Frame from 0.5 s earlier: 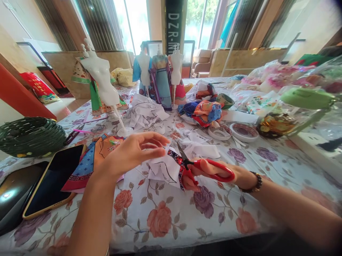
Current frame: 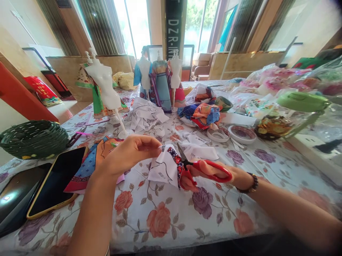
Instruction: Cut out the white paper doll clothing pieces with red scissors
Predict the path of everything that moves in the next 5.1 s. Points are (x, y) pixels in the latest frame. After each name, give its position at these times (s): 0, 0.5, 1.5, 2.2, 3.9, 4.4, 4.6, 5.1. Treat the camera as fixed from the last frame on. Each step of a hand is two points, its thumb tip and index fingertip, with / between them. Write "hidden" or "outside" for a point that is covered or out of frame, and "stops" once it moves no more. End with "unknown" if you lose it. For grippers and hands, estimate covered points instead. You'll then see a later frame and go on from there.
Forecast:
red-handled scissors: (194, 168) (197, 174) (196, 170) (193, 171) hidden hidden hidden (194, 176)
left hand: (164, 155)/(163, 152) (170, 146)/(173, 146) (177, 156)/(176, 147) (176, 162)/(175, 159) (176, 159)/(175, 155) (175, 160)/(174, 155) (172, 161)/(172, 153) (171, 158)/(171, 156)
right hand: (199, 162)/(200, 186) (209, 186)/(192, 196) (205, 172)/(194, 193) (198, 176)/(200, 189) unknown

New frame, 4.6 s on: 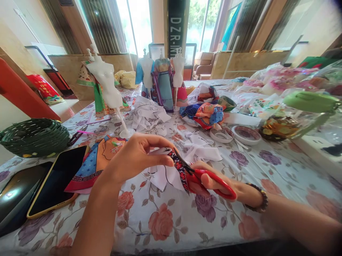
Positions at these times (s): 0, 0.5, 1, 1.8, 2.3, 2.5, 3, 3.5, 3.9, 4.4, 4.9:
red-handled scissors: hidden (199, 178) (198, 178) (198, 179) (198, 179) (197, 179) (195, 177) (194, 170) (192, 170) (194, 170) (196, 170)
white doll clothing sheet with patterned trim: (170, 171) (171, 171) (170, 171) (170, 171) (170, 171) (169, 171) (169, 170) (171, 162) (169, 161) stops
left hand: (175, 162)/(175, 153) (174, 159)/(174, 157) (175, 157)/(176, 157) (175, 157)/(176, 157) (173, 156)/(176, 158) (174, 157)/(176, 158) (176, 155)/(177, 152) (169, 140)/(165, 136) (169, 141)/(168, 138) (169, 142)/(171, 133) (168, 143)/(171, 132)

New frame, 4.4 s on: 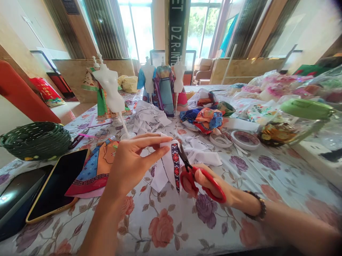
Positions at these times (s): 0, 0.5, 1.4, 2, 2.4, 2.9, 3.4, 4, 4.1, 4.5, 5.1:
right hand: (197, 172)/(195, 196) (198, 172)/(200, 196) (198, 171)/(205, 191) (200, 171)/(206, 193) (200, 174)/(204, 195) (200, 175)/(201, 194) (200, 175)/(203, 193) (200, 176)/(202, 195) (200, 176)/(203, 195) (201, 176)/(203, 193) (204, 171)/(200, 197)

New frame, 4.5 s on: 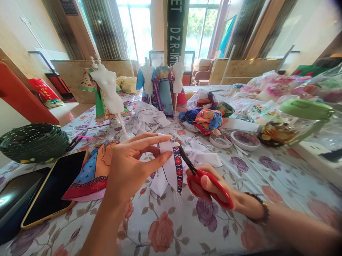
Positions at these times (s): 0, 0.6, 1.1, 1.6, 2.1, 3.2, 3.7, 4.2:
red-handled scissors: (200, 177) (197, 175) (207, 150) (212, 150) (208, 152) (206, 161) (226, 166) (199, 165)
white doll clothing sheet with patterned trim: (172, 166) (169, 163) (170, 164) (180, 171) (186, 166) (182, 166) (181, 165) (180, 158)
left hand: (172, 151)/(171, 137) (165, 147)/(169, 135) (165, 144)/(169, 133) (188, 152)/(198, 149) (178, 162)/(176, 157) (173, 167)/(163, 157) (169, 157)/(159, 151) (173, 158)/(161, 154)
right hand: (201, 179)/(203, 196) (205, 173)/(200, 200) (190, 155)/(194, 159) (187, 164)/(199, 157) (186, 160)/(199, 160) (188, 163)/(197, 162) (194, 172)/(209, 173) (181, 178)/(181, 164)

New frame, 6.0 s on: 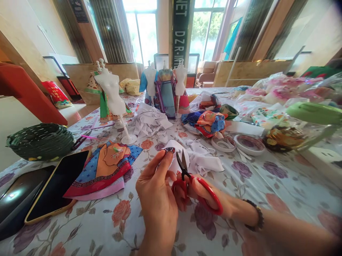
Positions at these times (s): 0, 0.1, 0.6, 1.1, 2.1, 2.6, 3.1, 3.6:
right hand: (190, 178)/(187, 203) (189, 178)/(188, 204) (183, 183)/(187, 207) (187, 182)/(185, 201) (190, 181)/(193, 195) (193, 181)/(196, 201) (194, 180)/(198, 204) (194, 181)/(194, 204)

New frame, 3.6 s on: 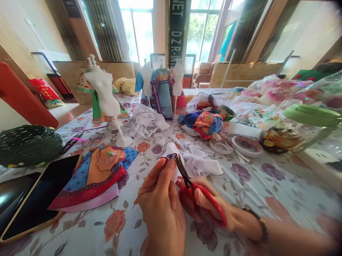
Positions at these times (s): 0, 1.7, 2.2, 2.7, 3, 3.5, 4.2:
red-handled scissors: (192, 189) hidden hidden (194, 190) (194, 190) (192, 188) (184, 201)
white doll clothing sheet with patterned trim: (173, 158) (173, 158) (174, 158) (174, 157) (172, 158) (167, 160) (166, 169)
left hand: (172, 160)/(165, 162) (172, 161)/(165, 163) (174, 161)/(165, 163) (174, 161)/(166, 161) (172, 162)/(164, 161) (165, 159)/(157, 159) (161, 167)/(150, 168)

